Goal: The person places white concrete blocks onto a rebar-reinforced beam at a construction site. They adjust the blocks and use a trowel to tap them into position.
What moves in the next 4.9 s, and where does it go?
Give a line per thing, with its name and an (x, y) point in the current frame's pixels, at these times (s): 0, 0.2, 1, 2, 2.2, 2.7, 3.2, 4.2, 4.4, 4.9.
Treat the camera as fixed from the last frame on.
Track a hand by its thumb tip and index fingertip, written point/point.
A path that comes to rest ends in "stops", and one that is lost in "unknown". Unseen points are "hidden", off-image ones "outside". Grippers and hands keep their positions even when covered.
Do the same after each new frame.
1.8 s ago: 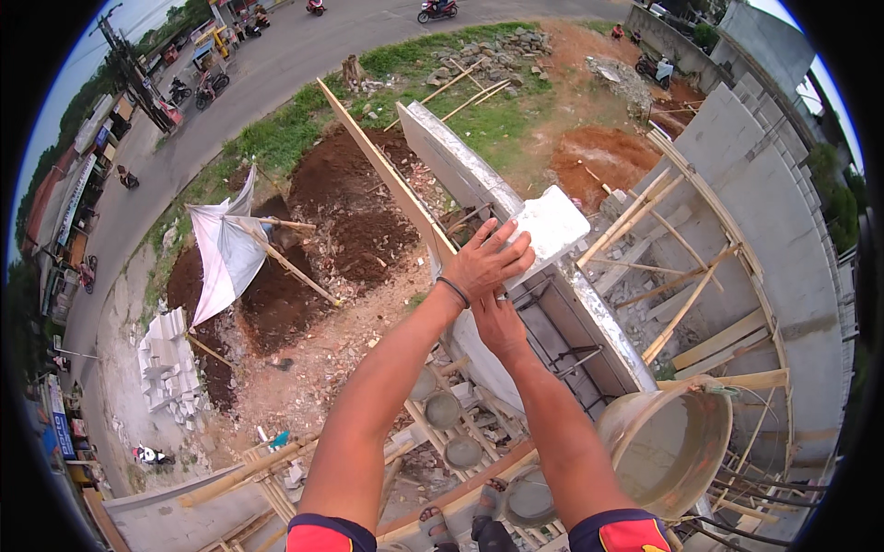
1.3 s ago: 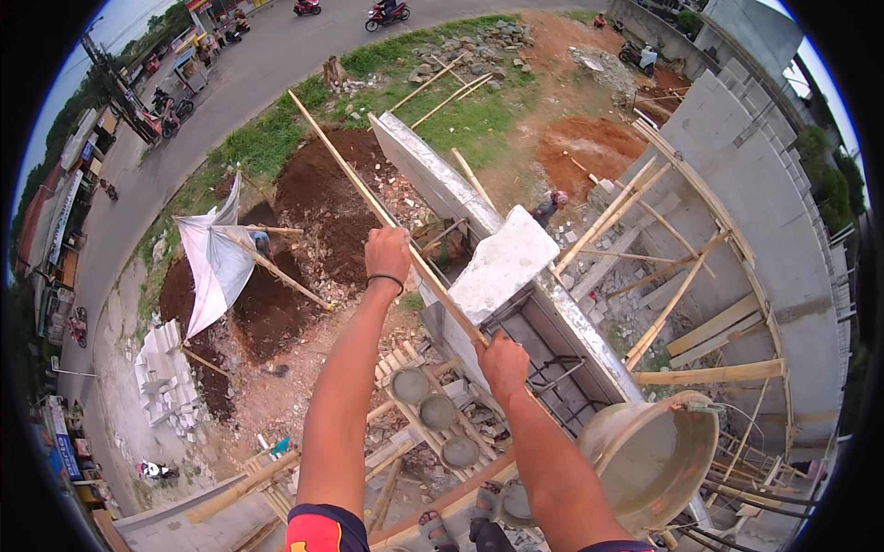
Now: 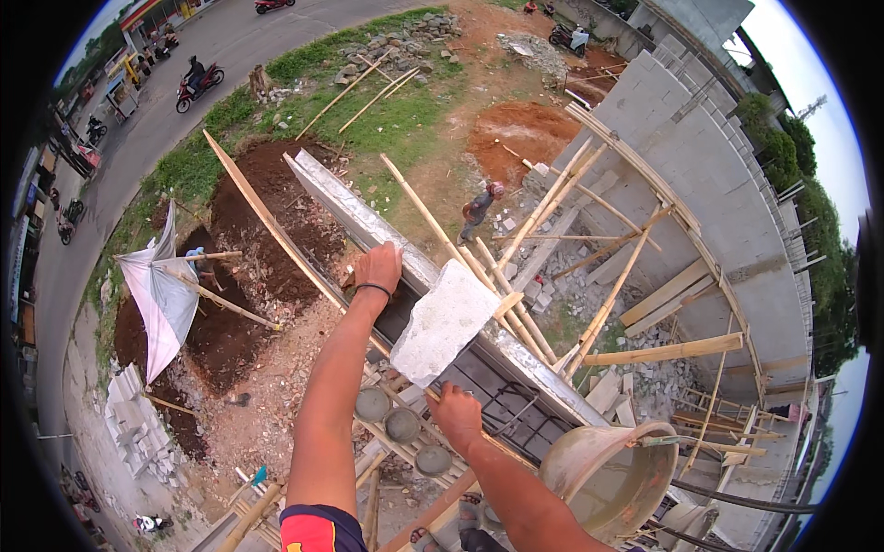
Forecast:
long plywood formwork board: (362, 323) (360, 324) (347, 316) (345, 319) (356, 318) (353, 318) (356, 321) (374, 339) (388, 338) (383, 326)
left hand: (401, 253)/(388, 257) (403, 249)/(393, 248) (379, 236)/(383, 226) (341, 297)/(337, 296) (338, 299)/(342, 291) (335, 299)/(343, 294) (341, 299)/(340, 299) (380, 292)/(349, 308) (381, 301)/(349, 307) (380, 312)/(369, 315)
right hand: (426, 400)/(446, 396) (426, 404)/(445, 396) (425, 403)/(442, 397) (423, 401)/(441, 395) (425, 399)/(444, 394) (424, 395)/(442, 389) (423, 395)/(440, 388) (428, 390)/(446, 382) (431, 390)/(448, 385) (377, 247)/(414, 232)

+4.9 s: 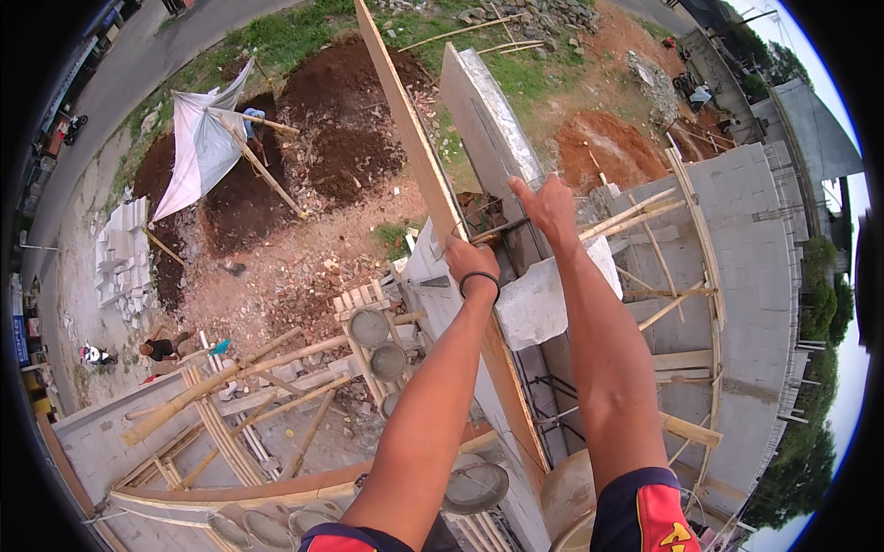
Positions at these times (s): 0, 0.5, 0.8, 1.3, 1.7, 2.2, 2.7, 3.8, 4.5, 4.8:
right hand: (513, 181)/(549, 188) (504, 201)/(553, 192) (496, 204)/(553, 192) (492, 217)/(500, 207) (474, 226)/(487, 220) (486, 218)/(496, 210) (485, 219)/(491, 213) (489, 209)/(512, 207) (471, 221)/(484, 215) (509, 171)/(553, 177)

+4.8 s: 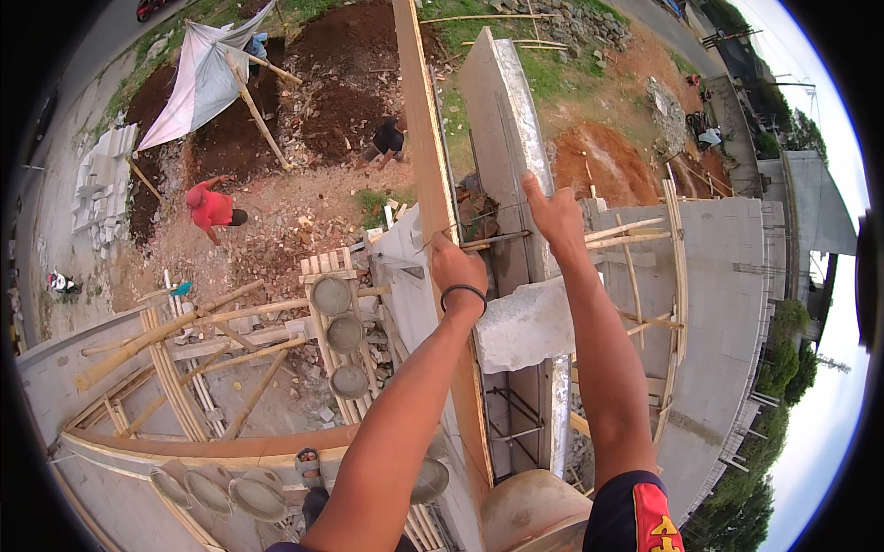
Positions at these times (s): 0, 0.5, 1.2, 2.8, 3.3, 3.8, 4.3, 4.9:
long plywood formwork board: (446, 259) (450, 258) (452, 245) (432, 233) (441, 239) (440, 215) stops
left hand: (468, 253)/(451, 241) (482, 243)/(454, 231) (478, 237)/(447, 214) (452, 249)/(420, 218) (448, 239)/(427, 219) (481, 213)/(473, 209) (476, 216)/(463, 214) (472, 201)/(457, 193)
right hand: (519, 181)/(560, 197) (473, 233)/(557, 213) (482, 226)/(549, 208) (512, 306)/(590, 271) (527, 226)/(557, 210) (438, 250)/(463, 216) (442, 248)/(453, 230) (487, 223)/(493, 216)

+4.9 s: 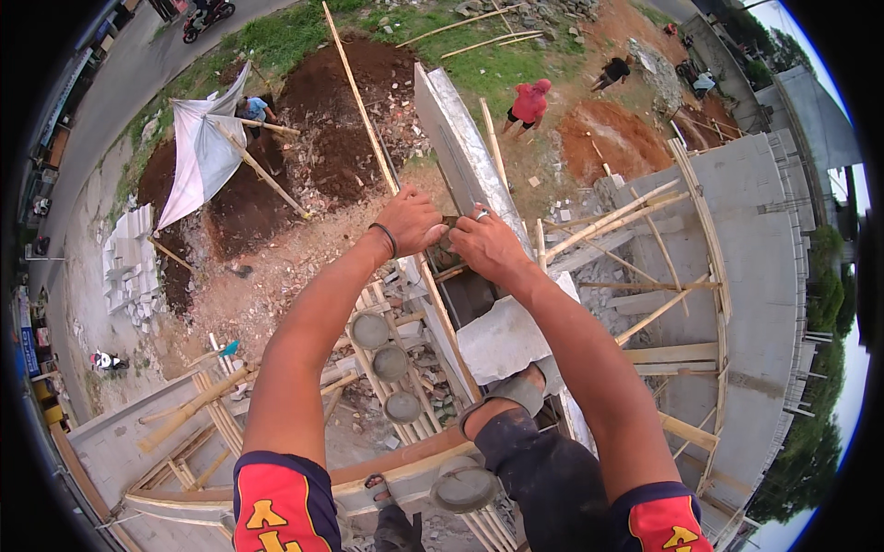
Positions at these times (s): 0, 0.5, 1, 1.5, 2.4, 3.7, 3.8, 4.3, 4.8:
left hand: (440, 231)/(427, 227) (439, 225)/(434, 223) (443, 224)/(444, 210) (447, 226)/(447, 212) (446, 225)/(449, 208) (457, 231)/(465, 207) (459, 234)/(473, 209) (460, 238)/(477, 216) (464, 214)/(472, 185)
right hand: (456, 248)/(460, 241) (449, 247)/(451, 245) (453, 252)/(453, 249) (449, 264)/(444, 259) (463, 255)/(474, 246) (516, 244)/(527, 237) (515, 245)/(524, 237) (506, 254)/(529, 226) (485, 204)/(514, 213)

